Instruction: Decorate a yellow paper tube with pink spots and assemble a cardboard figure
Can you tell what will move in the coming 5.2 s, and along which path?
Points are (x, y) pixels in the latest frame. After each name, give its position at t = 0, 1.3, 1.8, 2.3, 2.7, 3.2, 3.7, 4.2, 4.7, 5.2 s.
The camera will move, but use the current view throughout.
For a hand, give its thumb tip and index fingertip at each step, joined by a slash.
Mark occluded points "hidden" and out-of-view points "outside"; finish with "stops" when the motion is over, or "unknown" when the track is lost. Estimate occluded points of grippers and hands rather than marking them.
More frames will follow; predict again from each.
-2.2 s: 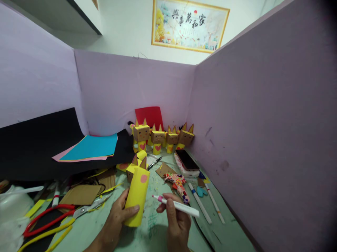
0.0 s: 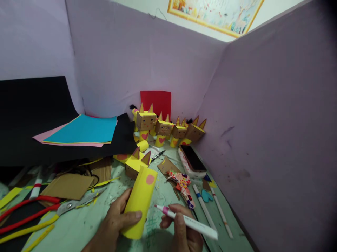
yellow paper tube with pink spots: (140, 202) (142, 211) (142, 208) (145, 208) stops
white marker with pink tip: hidden (164, 210) (195, 224) (184, 235) (182, 232) (181, 232) (179, 231) (174, 232) (176, 231) (183, 225)
left hand: (142, 211)/(144, 191) (147, 227)/(149, 198) (151, 230)/(149, 205) (153, 232)/(149, 206) (153, 232)/(149, 206) (154, 233)/(149, 207) (156, 232)/(149, 207) (158, 232)/(149, 208) (156, 234)/(149, 208) (153, 235)/(149, 205)

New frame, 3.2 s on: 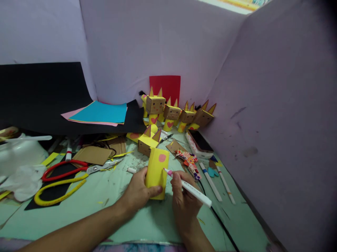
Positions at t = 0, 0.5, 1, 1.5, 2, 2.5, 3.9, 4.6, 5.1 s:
white marker with pink tip: (189, 188) (187, 187) (183, 187) (184, 186) (191, 183) (202, 184) (182, 182) (185, 180) (184, 178)
right hand: (175, 175)/(170, 179) (174, 174)/(168, 178) (170, 175)/(164, 177) (172, 175)/(165, 181) (178, 171)/(173, 175) (191, 172)/(184, 173) (172, 172)/(167, 176) (173, 170)/(169, 174) (173, 171)/(171, 173)

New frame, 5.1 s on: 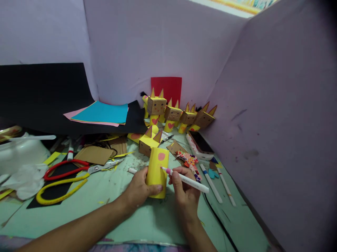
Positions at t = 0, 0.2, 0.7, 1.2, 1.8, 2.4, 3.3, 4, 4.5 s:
yellow paper tube with pink spots: (157, 173) (158, 173) (158, 174) (158, 174) (158, 174) (158, 173) (157, 173) (155, 171) (153, 168)
white marker with pink tip: (185, 179) (185, 177) (186, 176) (183, 177) (183, 178) (183, 178) (184, 176) (190, 175) (187, 172)
left hand: (165, 189)/(161, 172) (165, 189)/(161, 172) (165, 189)/(161, 172) (165, 190)/(162, 173) (165, 190)/(161, 174) (166, 188)/(161, 173) (166, 189)/(161, 172) (165, 186)/(160, 171) (161, 181)/(156, 169)
right hand: (174, 172)/(172, 174) (174, 170)/(173, 172) (175, 170)/(173, 172) (174, 170)/(171, 173) (174, 171)/(170, 174) (173, 172)/(169, 173) (176, 169)/(172, 172) (181, 168)/(177, 169) unknown

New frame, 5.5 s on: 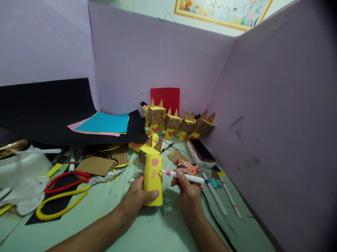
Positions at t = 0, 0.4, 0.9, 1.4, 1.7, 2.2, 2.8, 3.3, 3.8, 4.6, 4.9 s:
white marker with pink tip: (182, 176) (186, 177) (181, 181) (182, 180) (184, 180) (186, 181) (184, 184) (181, 186) stops
right hand: (179, 171)/(175, 175) (182, 170)/(175, 176) (173, 174)/(168, 179) (173, 173)/(169, 178) (176, 172)/(172, 178) (178, 173)/(173, 178) (176, 175)/(172, 182) (172, 179)/(167, 184) (171, 177)/(167, 181) (170, 180)/(165, 186) (173, 178)/(169, 186)

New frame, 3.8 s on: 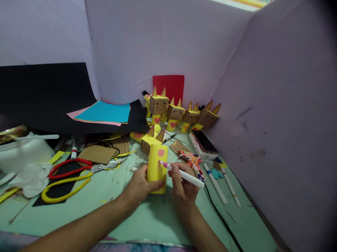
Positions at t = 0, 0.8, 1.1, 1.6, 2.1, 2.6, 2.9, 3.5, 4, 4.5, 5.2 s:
white marker with pink tip: (183, 174) (180, 176) (182, 175) (188, 173) (188, 173) (185, 172) (185, 172) (185, 166) (183, 166) (185, 168) (181, 168)
left hand: (169, 182)/(161, 168) (168, 181)/(160, 169) (166, 182)/(160, 168) (166, 182)/(160, 168) (166, 183)/(160, 168) (166, 184)/(160, 169) (165, 183)/(160, 169) (163, 182)/(161, 169) (160, 175)/(159, 167) (160, 179)/(157, 168) (160, 181)/(158, 168)
right hand: (173, 167)/(168, 170) (172, 169)/(167, 175) (175, 168)/(170, 174) (181, 164)/(175, 171) (181, 164)/(175, 170) (178, 164)/(173, 170) (177, 164)/(173, 171) (182, 160)/(178, 164) (182, 163)/(179, 162) (181, 165)/(180, 165) (177, 165)/(175, 166)

